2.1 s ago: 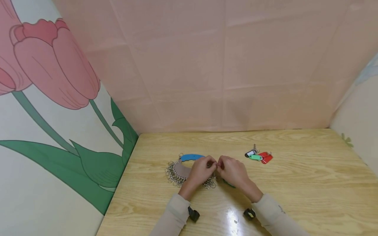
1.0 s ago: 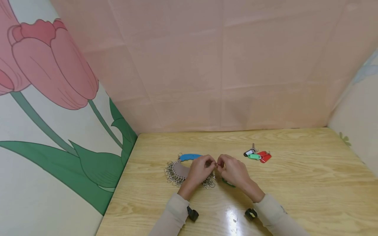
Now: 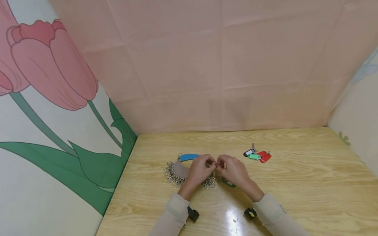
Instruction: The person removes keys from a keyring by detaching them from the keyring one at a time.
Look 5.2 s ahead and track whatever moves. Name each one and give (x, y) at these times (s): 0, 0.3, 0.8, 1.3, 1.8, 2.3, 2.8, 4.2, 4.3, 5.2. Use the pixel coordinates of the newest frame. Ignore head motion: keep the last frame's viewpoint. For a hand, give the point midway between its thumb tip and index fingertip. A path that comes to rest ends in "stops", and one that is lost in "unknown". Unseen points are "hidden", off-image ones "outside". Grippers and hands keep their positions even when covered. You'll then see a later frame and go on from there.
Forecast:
left hand: (223, 163) (222, 163) (222, 163) (223, 164) (223, 164) (222, 164) (220, 163) (215, 165) stops
right hand: (225, 167) (225, 168) (225, 167) (225, 167) (225, 167) (224, 167) (225, 167) (236, 161) (237, 160) (246, 156)

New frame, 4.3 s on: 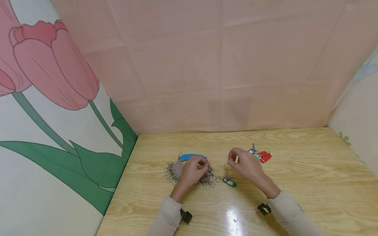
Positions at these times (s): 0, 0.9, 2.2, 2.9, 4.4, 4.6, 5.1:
left hand: (215, 165) (213, 167) (211, 168) (211, 168) (212, 168) (213, 169) (220, 172)
right hand: (238, 160) (247, 155) (258, 153) (263, 152) (257, 156) (254, 157) (245, 162)

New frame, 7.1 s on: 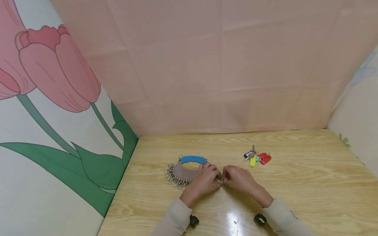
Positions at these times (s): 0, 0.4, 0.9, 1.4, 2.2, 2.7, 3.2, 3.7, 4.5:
left hand: (229, 181) (228, 178) (229, 176) stops

